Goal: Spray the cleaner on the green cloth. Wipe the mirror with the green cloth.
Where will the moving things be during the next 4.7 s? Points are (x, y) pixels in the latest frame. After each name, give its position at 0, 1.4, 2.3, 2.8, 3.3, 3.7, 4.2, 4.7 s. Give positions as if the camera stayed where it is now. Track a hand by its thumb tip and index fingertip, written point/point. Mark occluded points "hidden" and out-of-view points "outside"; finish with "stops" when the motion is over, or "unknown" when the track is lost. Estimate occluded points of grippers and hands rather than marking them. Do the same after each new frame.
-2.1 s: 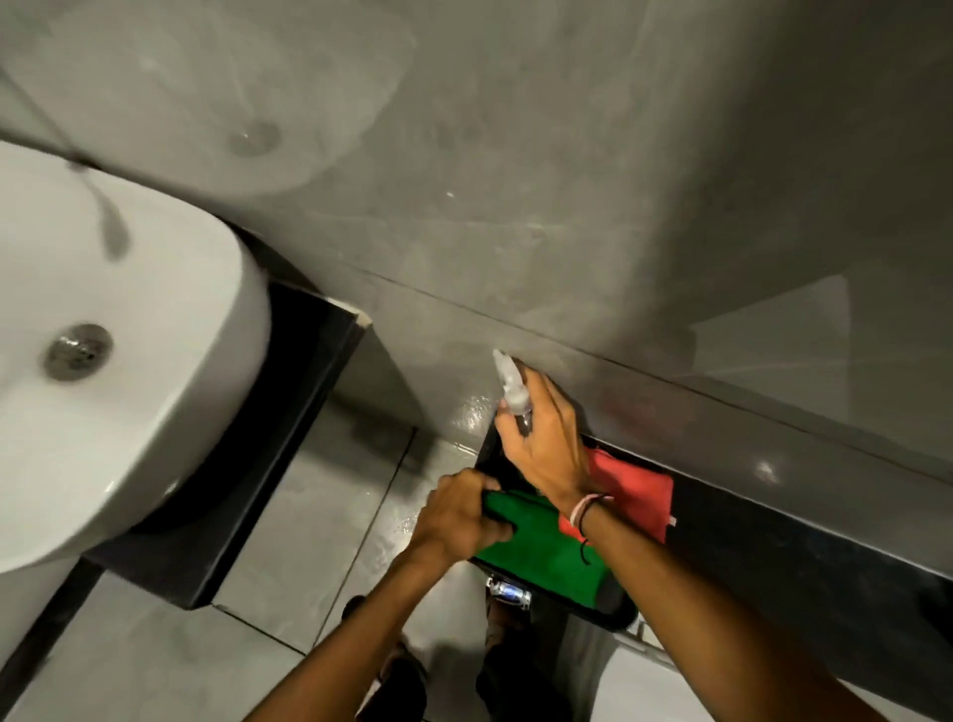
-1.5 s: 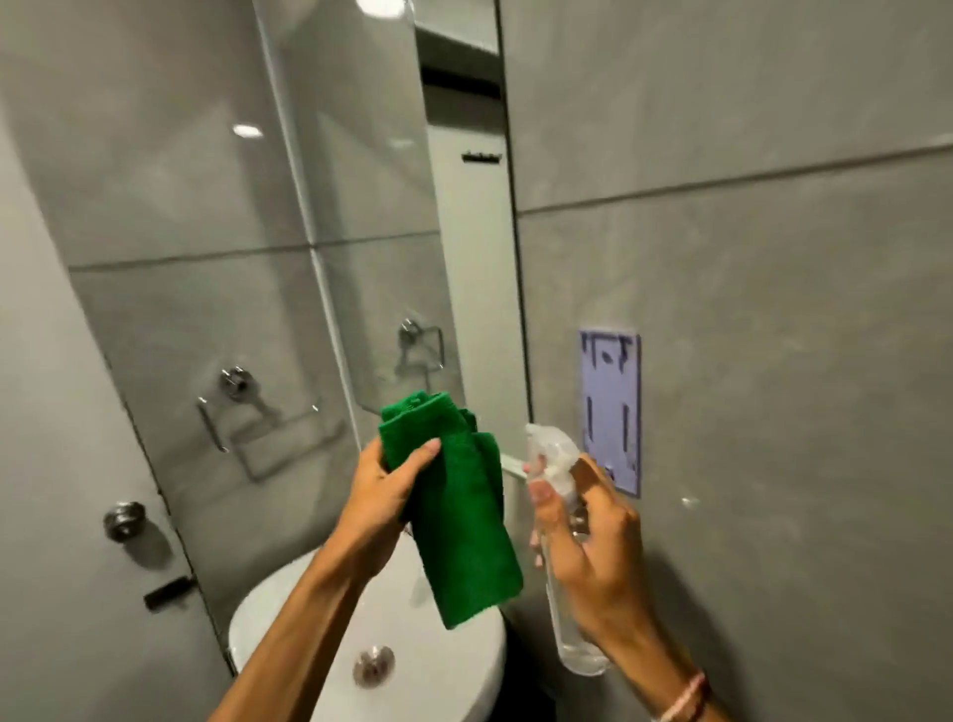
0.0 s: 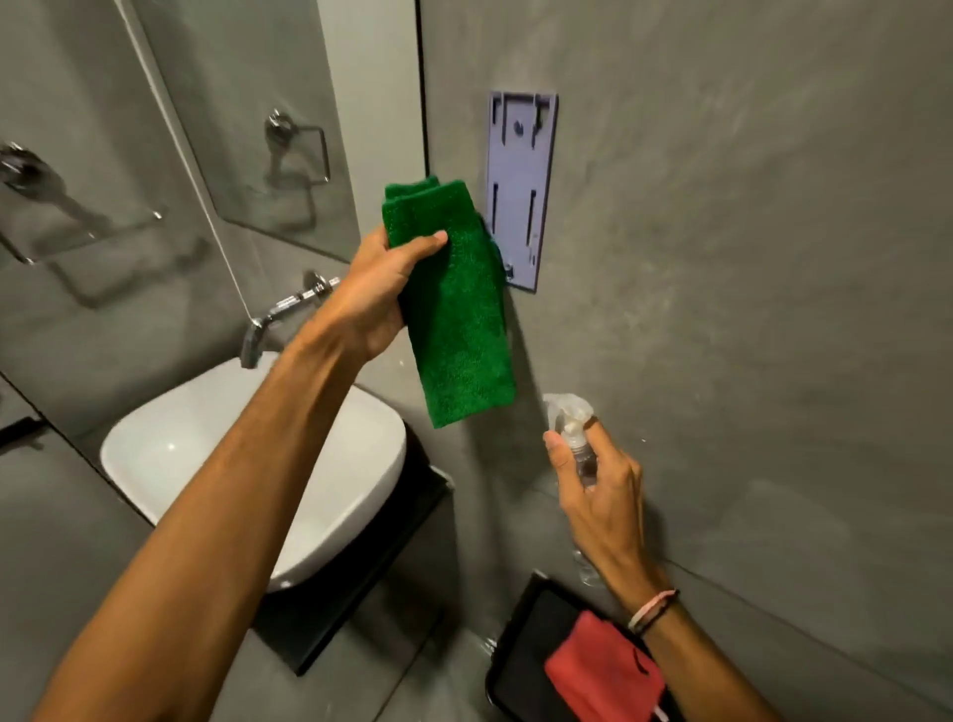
green cloth: (453, 302) (229, 87) outside (252, 184) outside outside outside outside
left hand: (444, 238)/(447, 218) outside outside (220, 154)/(191, 144) outside outside outside unknown
right hand: (552, 432)/(555, 413) outside/(297, 11) outside outside outside outside outside unknown

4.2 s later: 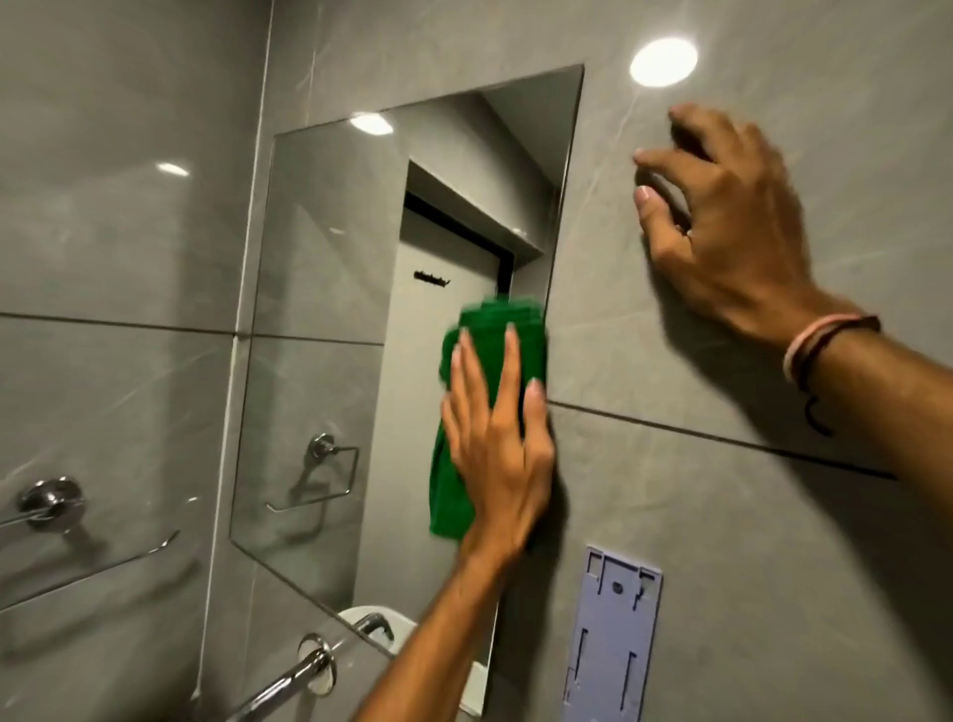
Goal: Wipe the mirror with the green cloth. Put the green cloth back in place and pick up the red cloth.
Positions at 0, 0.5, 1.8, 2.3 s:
green cloth: (485, 417) (881, 236) outside outside
left hand: (537, 389)/(509, 331) (949, 306)/(847, 129) outside outside
right hand: (640, 192)/(648, 150) outside outside outside

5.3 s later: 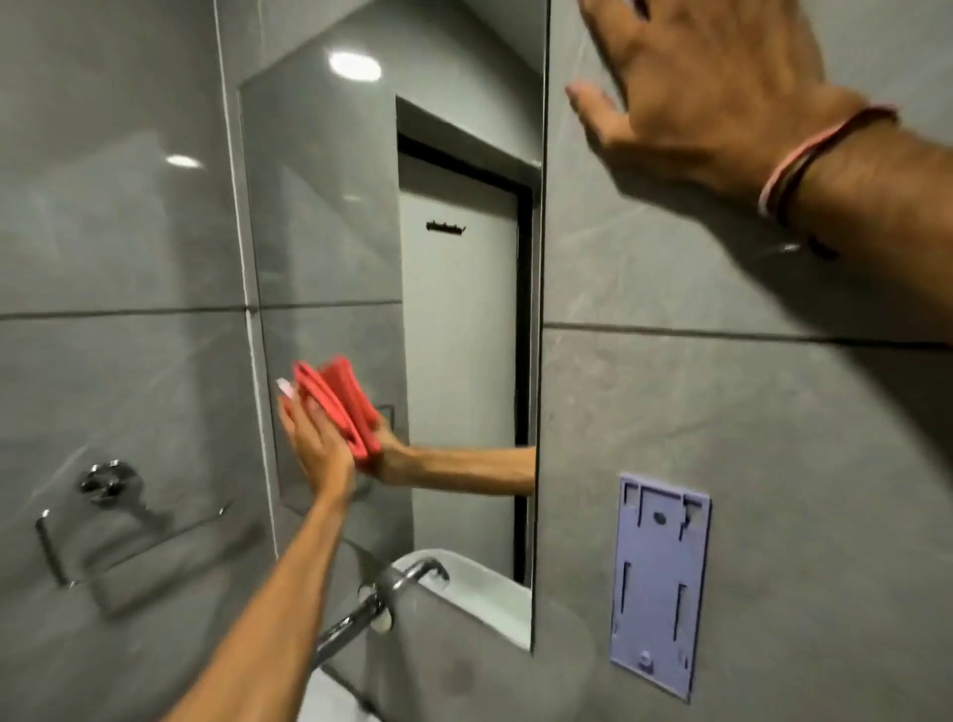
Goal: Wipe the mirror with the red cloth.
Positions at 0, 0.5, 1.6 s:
red cloth: (487, 286) (484, 380) outside

